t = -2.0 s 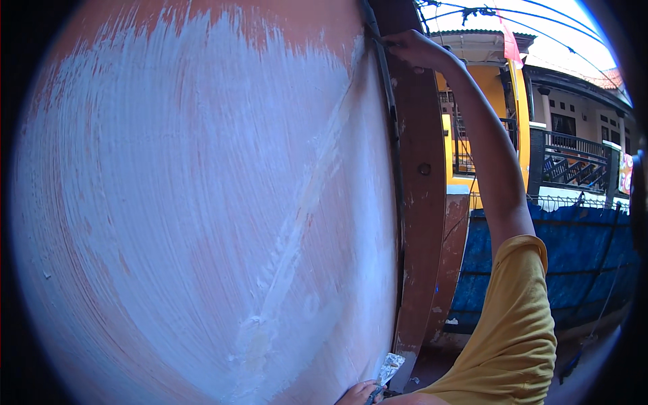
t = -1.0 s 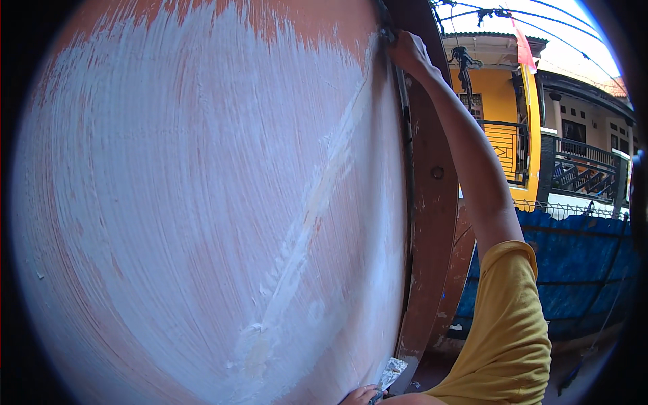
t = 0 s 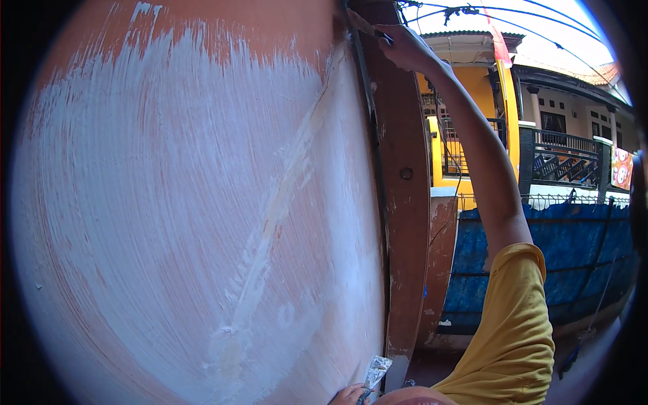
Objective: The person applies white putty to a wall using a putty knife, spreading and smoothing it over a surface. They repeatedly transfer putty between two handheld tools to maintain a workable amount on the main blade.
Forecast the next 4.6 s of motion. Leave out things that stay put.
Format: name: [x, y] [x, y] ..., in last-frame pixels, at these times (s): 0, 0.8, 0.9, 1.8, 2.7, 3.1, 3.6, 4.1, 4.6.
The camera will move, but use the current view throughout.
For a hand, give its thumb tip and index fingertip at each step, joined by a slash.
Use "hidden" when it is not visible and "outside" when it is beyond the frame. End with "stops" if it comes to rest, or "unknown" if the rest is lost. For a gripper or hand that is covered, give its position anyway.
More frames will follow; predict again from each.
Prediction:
putty knife with black handle: [371, 29] [358, 36] [360, 34] [381, 50] [381, 77] [368, 160] [442, 350] [427, 367] [427, 367]
putty-caked knife with grey handle: [370, 384] [374, 383] [372, 384] [362, 396] outside outside [361, 378] [374, 384] [375, 385]
left hand: [367, 389]/[371, 390] [367, 387]/[373, 389] [365, 390]/[372, 392] [357, 397]/[367, 398] outside outside [360, 382]/[369, 379] [372, 386]/[381, 383] [372, 386]/[382, 386]
right hand: [377, 37]/[371, 21] [360, 41]/[357, 36] [368, 41]/[367, 39] [392, 58]/[380, 39] [399, 85]/[385, 66] [396, 181]/[374, 158] [456, 366]/[448, 346] [441, 380]/[435, 366] [443, 379]/[436, 366]

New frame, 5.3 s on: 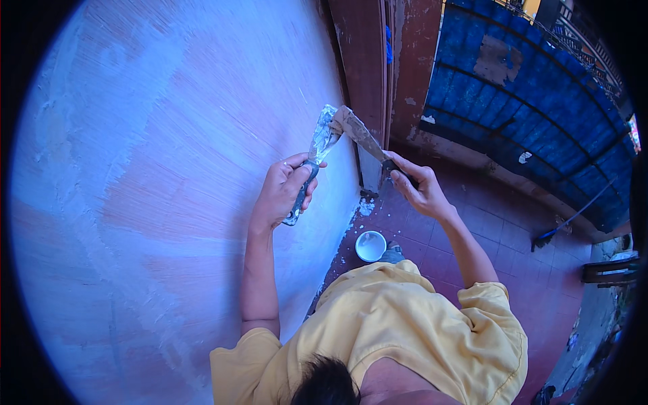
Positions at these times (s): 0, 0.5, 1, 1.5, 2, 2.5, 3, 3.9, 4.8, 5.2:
putty knife with black handle: [377, 151] [356, 163] outside hidden hidden hidden hidden hidden hidden hidden
putty-caked knife with grey handle: [314, 162] [312, 163] [304, 175] [310, 172] [321, 172] [321, 171] [322, 172] hidden hidden [315, 164]
left hand: [310, 163]/[325, 165] [306, 162]/[318, 169] [297, 176]/[310, 178] [303, 172]/[318, 176] [310, 176]/[324, 176] stops
right hand: [392, 173]/[383, 148] [379, 172]/[362, 159] outside unknown

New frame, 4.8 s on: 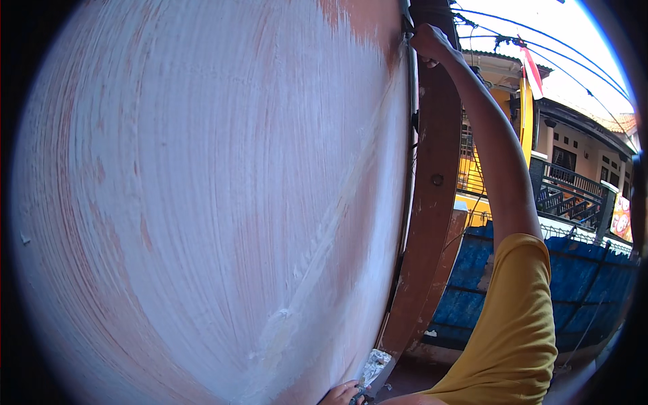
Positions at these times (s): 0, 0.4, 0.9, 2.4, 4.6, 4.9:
putty knife with black handle: [410, 30] [417, 34] [470, 39] [414, 32] [413, 33] [416, 37]
right hand: [415, 37]/[417, 43] [426, 32]/[420, 31] [486, 43]/[478, 41] [410, 35]/[418, 29] [417, 41]/[419, 37] [418, 51]/[423, 43]

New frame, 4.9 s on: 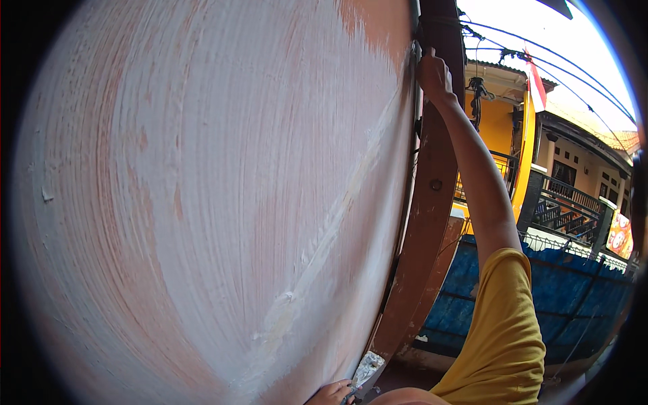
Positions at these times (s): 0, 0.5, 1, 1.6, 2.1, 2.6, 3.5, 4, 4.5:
putty knife with black handle: [422, 47] [418, 52] [421, 47] [419, 45] [432, 66] [422, 44] [421, 51] stops
right hand: [424, 59]/[429, 52] [415, 54]/[420, 49] [423, 45]/[423, 48] [418, 45]/[420, 46] [442, 70]/[437, 54] [420, 59]/[426, 41] stops

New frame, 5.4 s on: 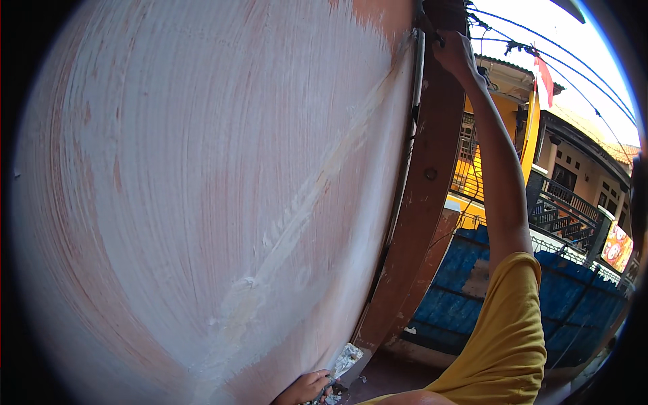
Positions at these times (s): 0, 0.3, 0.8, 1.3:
right hand: [432, 37]/[436, 25] [426, 39]/[429, 38] [442, 47]/[441, 32] [426, 41]/[426, 31]

